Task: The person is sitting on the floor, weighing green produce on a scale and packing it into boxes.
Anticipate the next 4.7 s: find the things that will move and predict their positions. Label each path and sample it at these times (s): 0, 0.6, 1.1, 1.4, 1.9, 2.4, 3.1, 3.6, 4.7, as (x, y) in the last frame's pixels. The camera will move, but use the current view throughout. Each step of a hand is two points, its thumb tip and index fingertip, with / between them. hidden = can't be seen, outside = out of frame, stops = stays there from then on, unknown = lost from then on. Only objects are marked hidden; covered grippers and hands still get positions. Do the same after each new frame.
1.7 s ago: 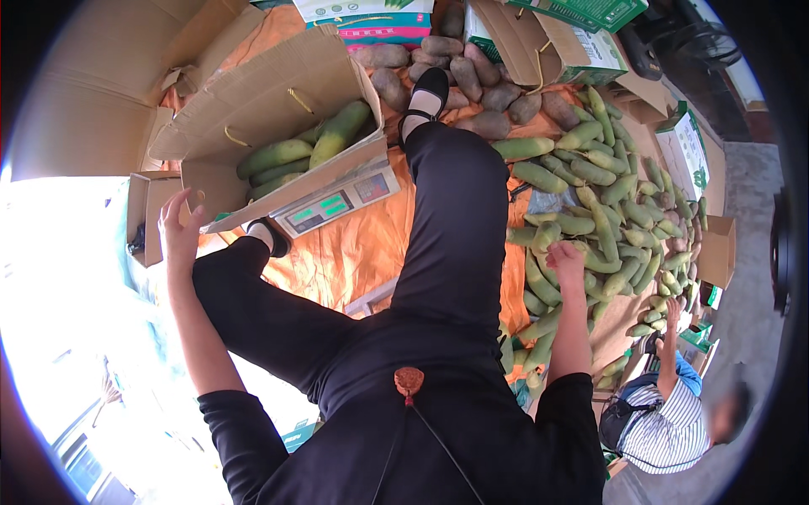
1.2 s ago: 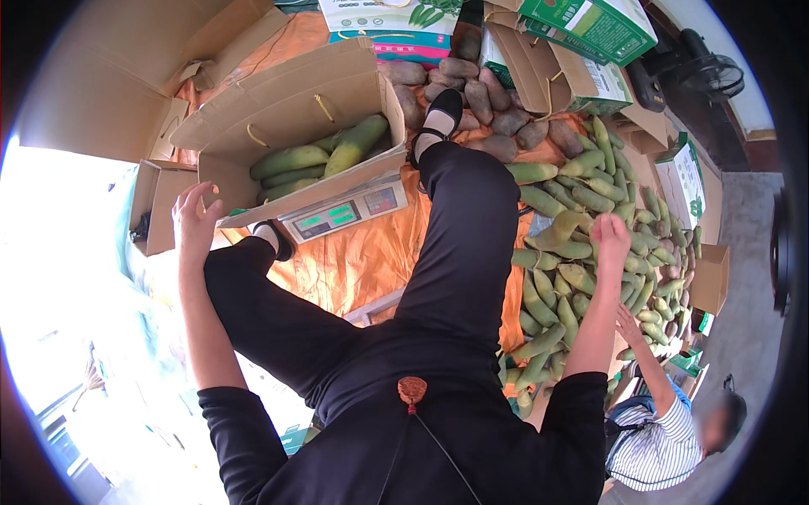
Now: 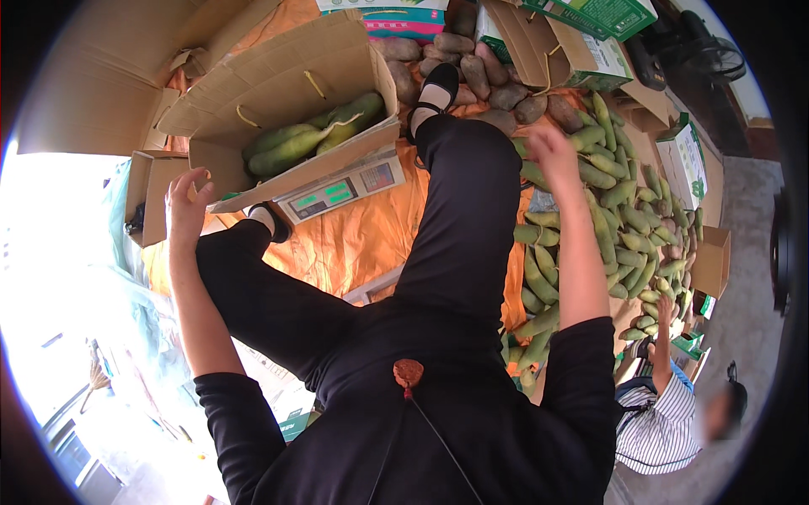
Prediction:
right hand: (532, 141)/(528, 138) (491, 267)/(491, 269) (488, 267)/(485, 267) (489, 267)/(486, 268) (487, 266)/(485, 268) (483, 262)/(482, 263) (527, 242)/(535, 238) (517, 236)/(529, 229) (534, 261)/(532, 258)

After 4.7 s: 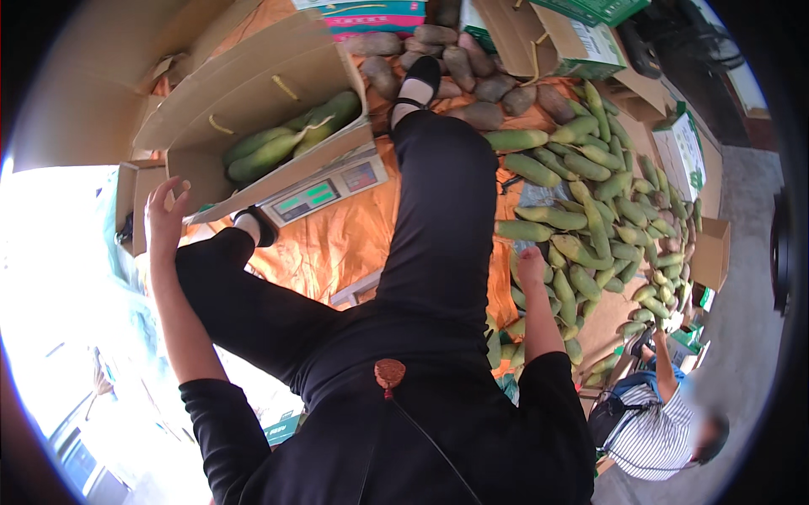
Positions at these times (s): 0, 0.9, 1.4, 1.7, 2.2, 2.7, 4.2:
tapered green radish: (542, 268) (532, 184) (277, 6) (238, 89) (254, 117) (254, 117) (246, 120)
right hand: (524, 257)/(523, 253) (581, 182)/(591, 185) outside (226, 10)/outside (259, 86)/(255, 75) (346, 62)/(352, 55) (355, 74)/(361, 58)

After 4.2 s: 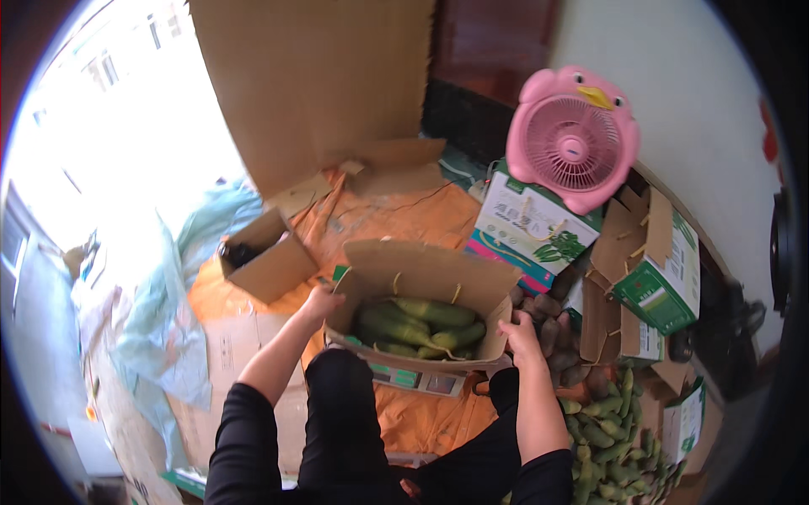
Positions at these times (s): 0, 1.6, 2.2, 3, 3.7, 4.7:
open cardboard produce box with yellow handles: (421, 309) (238, 449) hidden hidden hidden hidden
left hand: (346, 297)/(346, 297) (176, 403)/(177, 397) (164, 335)/(162, 318) (452, 339)/(475, 336) (504, 345)/(528, 339) (649, 242)/(643, 249)
right hand: (502, 323)/(510, 312) (249, 428)/(250, 428) (244, 445)/(236, 441) (554, 404)/(531, 398) (555, 409)/(532, 403) (414, 397)/(408, 382)

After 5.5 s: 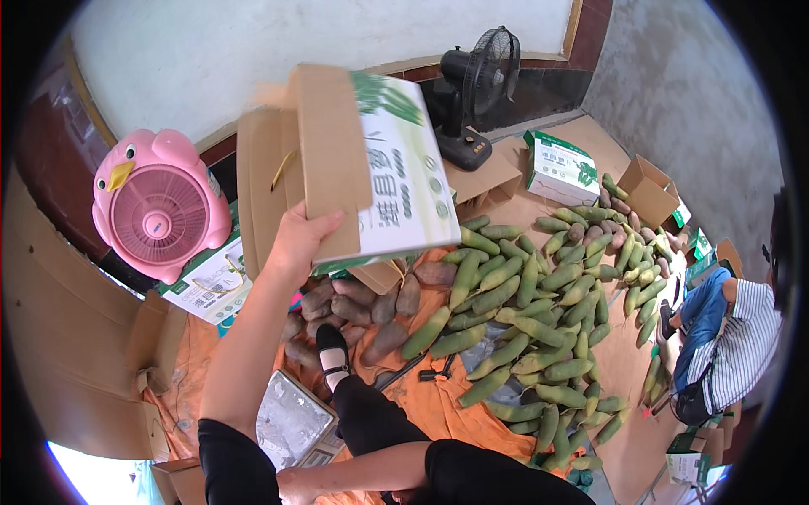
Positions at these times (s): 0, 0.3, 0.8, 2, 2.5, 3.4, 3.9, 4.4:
green and white printed carton: (354, 170) (345, 189) (230, 362) (247, 452) (240, 449) (242, 448) (245, 435) (246, 442)
thick green radish: (547, 427) (547, 427) (547, 427) (547, 427) (545, 421) (525, 422) (484, 383) (223, 440)
left hand: (338, 212)/(339, 200) (320, 303)/(325, 289) (219, 475)/(221, 463) (264, 494)/(250, 471) (256, 487)/(246, 472) (256, 485)/(248, 482) (259, 477)/(253, 474) (264, 476)/(260, 474)
right hand: outside/(277, 500) (290, 504)/(276, 495) (312, 483)/(306, 472) (469, 422)/(469, 419) (537, 428)/(544, 423) (519, 432)/(535, 417) (478, 392)/(490, 367) (238, 443)/(226, 388)

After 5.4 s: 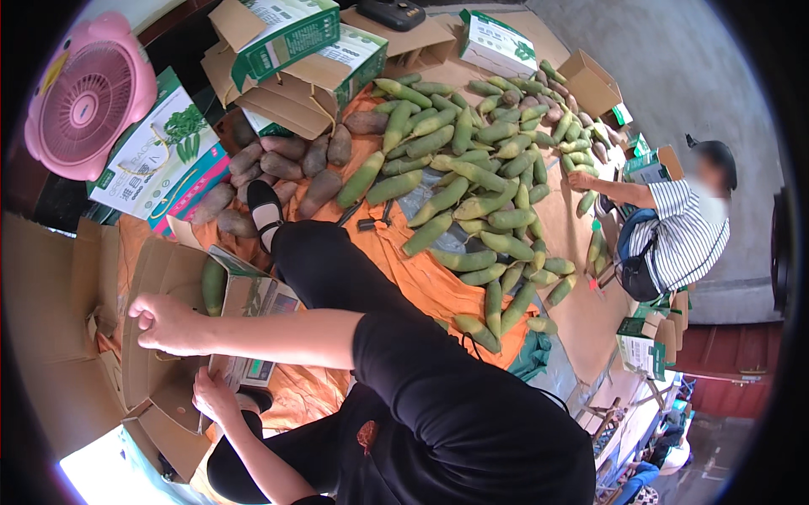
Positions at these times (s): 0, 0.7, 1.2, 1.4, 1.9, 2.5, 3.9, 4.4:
green and white printed carton: (196, 316) (187, 322) (179, 325) (180, 326) (183, 333) (188, 333) (176, 327) (185, 314)
short green radish: (430, 322) (430, 322) (430, 322) (430, 322) (411, 322) (418, 298) (196, 306) hidden
left hand: (216, 374)/(209, 373) (212, 368)/(204, 363) (205, 376)/(193, 369) (208, 376)/(197, 369) (209, 382)/(202, 379) (220, 377)/(215, 373) (218, 365)/(211, 356) (206, 344)/(209, 333)
right hand: (146, 344)/(137, 314) (513, 288)/(518, 286) (466, 323)/(469, 315) (445, 325)/(444, 314) (421, 339)/(414, 321) (431, 308)/(433, 291) (211, 268)/(203, 243) (219, 321)/(216, 305)

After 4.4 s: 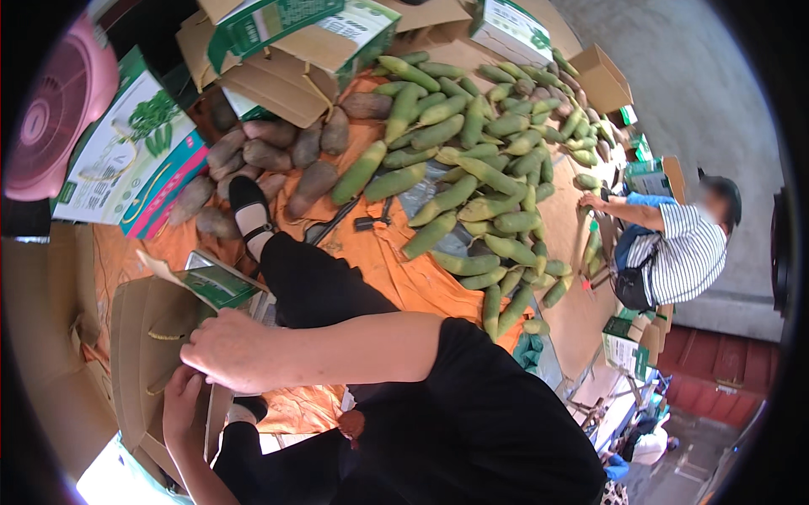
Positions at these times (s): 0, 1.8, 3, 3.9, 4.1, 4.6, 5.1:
small pale green radish: (490, 336) (490, 336) (490, 336) (477, 324) (475, 325) (474, 332) (477, 334)
left hand: (200, 379)/(201, 364) outside (230, 402)/(194, 390) (231, 414)/(192, 398) (234, 415)/(194, 398) (240, 414)/(198, 398) (244, 406)/(205, 394)
right hand: (216, 378)/(209, 359) (182, 364)/(178, 353) (527, 320)/(525, 321) (448, 324)/(447, 319) (448, 325)/(444, 318) (447, 332)/(445, 329) (471, 304)/(472, 302)

